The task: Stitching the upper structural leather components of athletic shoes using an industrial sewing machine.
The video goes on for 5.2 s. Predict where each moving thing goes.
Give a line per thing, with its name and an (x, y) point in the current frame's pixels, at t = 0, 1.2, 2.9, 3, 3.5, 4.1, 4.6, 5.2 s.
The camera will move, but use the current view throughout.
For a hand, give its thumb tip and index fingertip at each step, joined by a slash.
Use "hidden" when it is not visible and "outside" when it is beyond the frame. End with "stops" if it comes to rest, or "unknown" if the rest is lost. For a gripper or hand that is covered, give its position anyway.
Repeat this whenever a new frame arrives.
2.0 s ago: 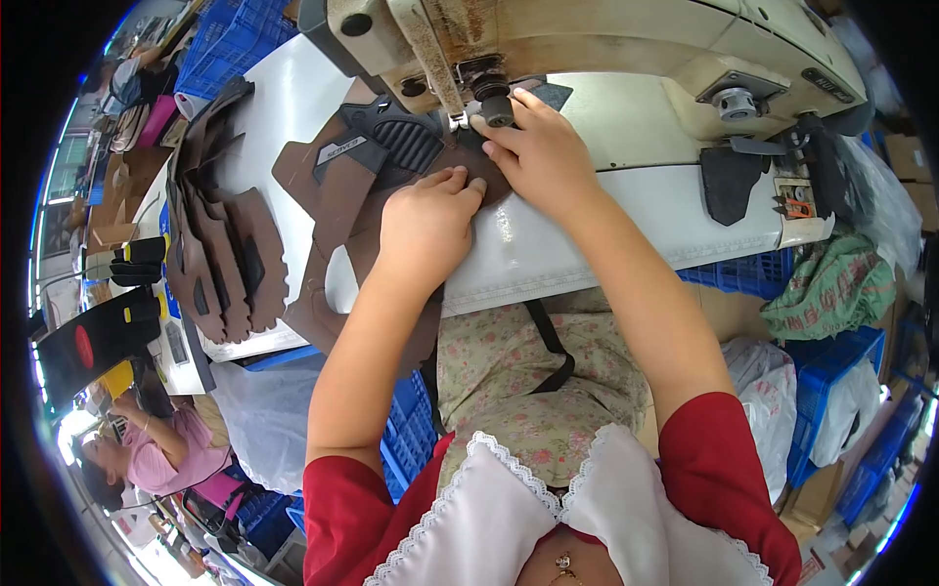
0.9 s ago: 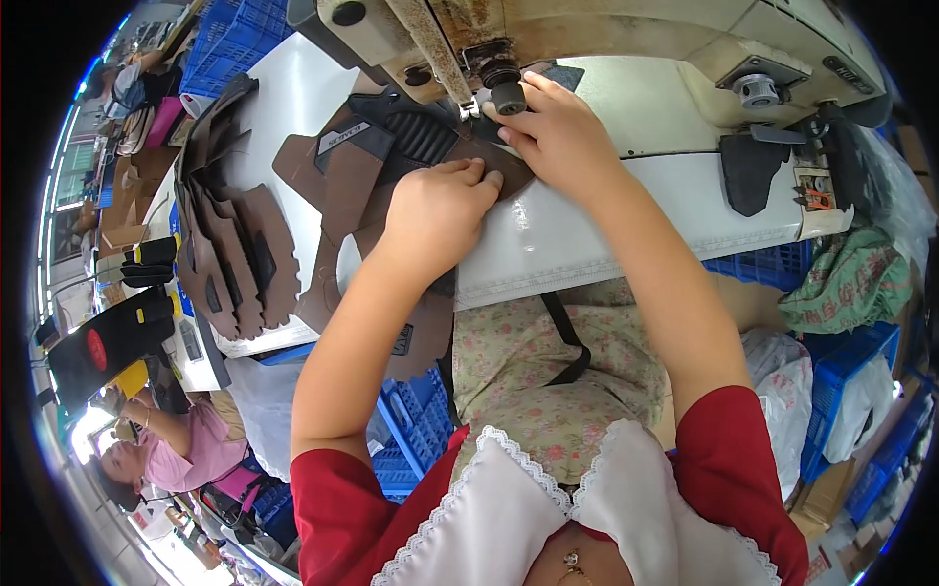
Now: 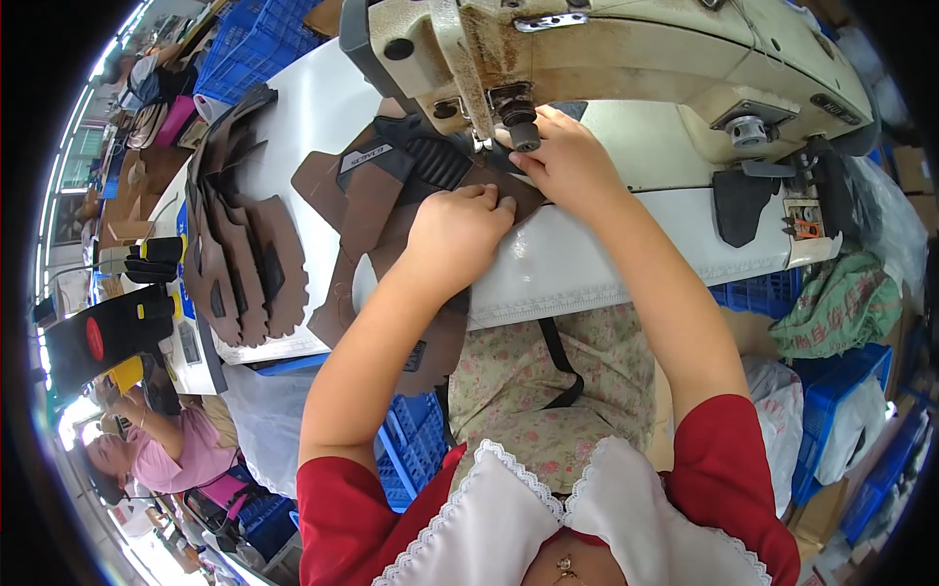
brown leather shoe upper with black patches: (402, 223) (410, 226) (415, 223) (411, 223) (420, 228) (373, 172) (385, 161) (393, 162)
left hand: (484, 225)/(506, 199) (500, 216)/(513, 188) (503, 208)/(515, 181) (504, 208)/(513, 181) (430, 373)/(459, 357) (264, 240)/(265, 232) (420, 232)/(438, 166) (434, 197)/(460, 161)
right hand: (515, 159)/(515, 144) (518, 144)/(527, 141) (527, 142)/(533, 144) (527, 141)/(531, 140) (528, 156)/(535, 153) (498, 163)/(513, 136) (505, 201)/(515, 155) (517, 202)/(509, 172)

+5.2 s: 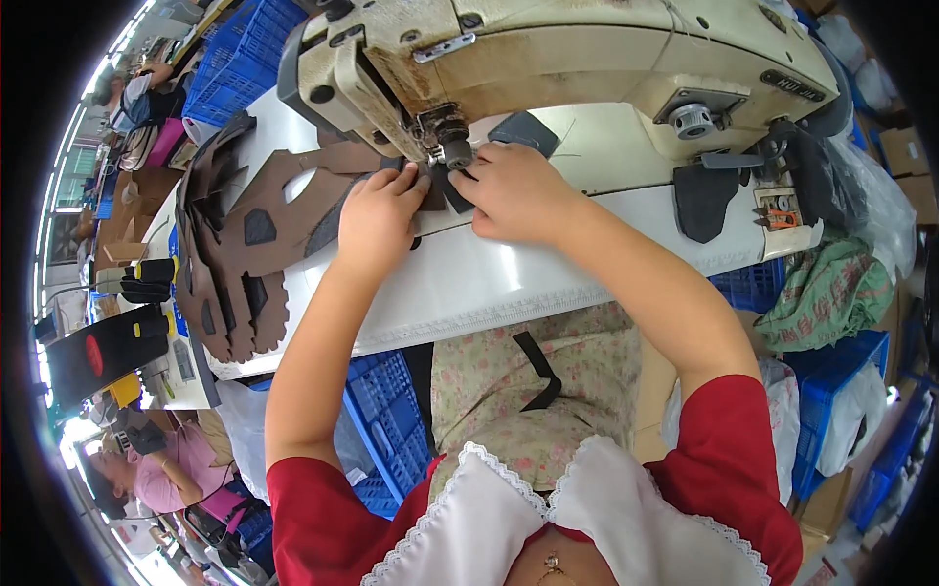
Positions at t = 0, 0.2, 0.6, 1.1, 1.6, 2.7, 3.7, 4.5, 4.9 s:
brown leather shoe upper with black patches: (359, 185) (359, 188) (358, 179) (360, 186) (355, 182) (359, 178) (356, 166) (353, 157) (351, 155)
left hand: (400, 215)/(423, 179) (398, 214)/(420, 181) (396, 208)/(425, 183) (403, 220)/(427, 191) (405, 218)/(428, 188) (413, 219)/(435, 187) (392, 207)/(419, 188) (389, 189)/(414, 171) (390, 189)/(417, 174)
right hand: (478, 216)/(469, 186) (479, 213)/(463, 183) (479, 213)/(465, 178) (478, 216)/(458, 184) (485, 203)/(463, 184) (494, 201)/(463, 183) (504, 215)/(481, 201) (491, 195)/(476, 183) (488, 192)/(475, 178)

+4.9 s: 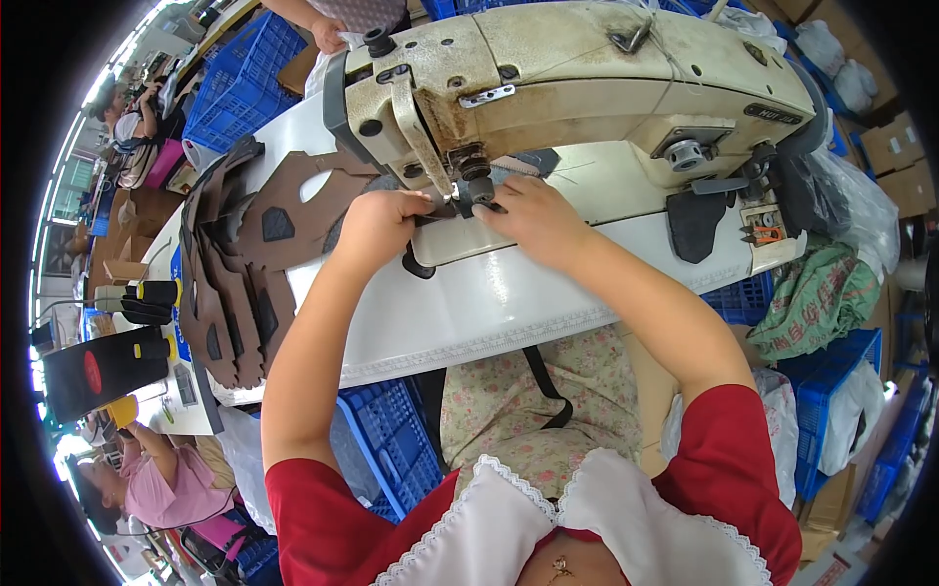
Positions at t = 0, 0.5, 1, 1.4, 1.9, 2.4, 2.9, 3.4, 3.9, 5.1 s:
brown leather shoe upper with black patches: (367, 185) (363, 181) (355, 182) (353, 174) (351, 181) (352, 180) (350, 178) (347, 177) (343, 179) (343, 184)
right hand: (498, 223)/(485, 210) (493, 219)/(483, 206) (494, 224)/(493, 215) (492, 218)/(485, 206) (497, 218)/(487, 207) (494, 216)/(489, 208) (492, 211)/(487, 205) (469, 200)/(475, 186) (484, 206)/(484, 200) (525, 233)/(509, 218)

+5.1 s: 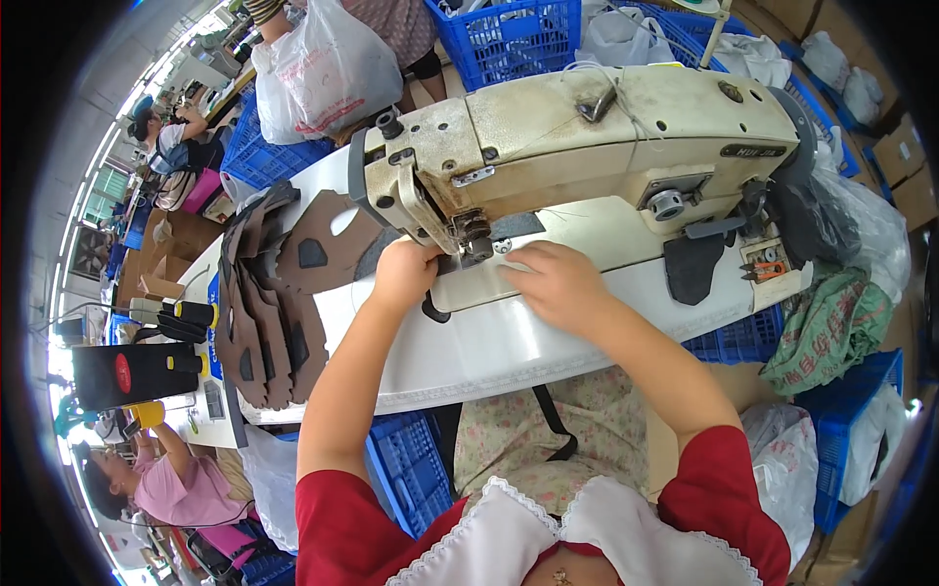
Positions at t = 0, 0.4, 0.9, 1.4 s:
right hand: (530, 281)/(516, 268) (829, 135)/(828, 135) (801, 171)/(806, 164) (790, 173)/(800, 168)

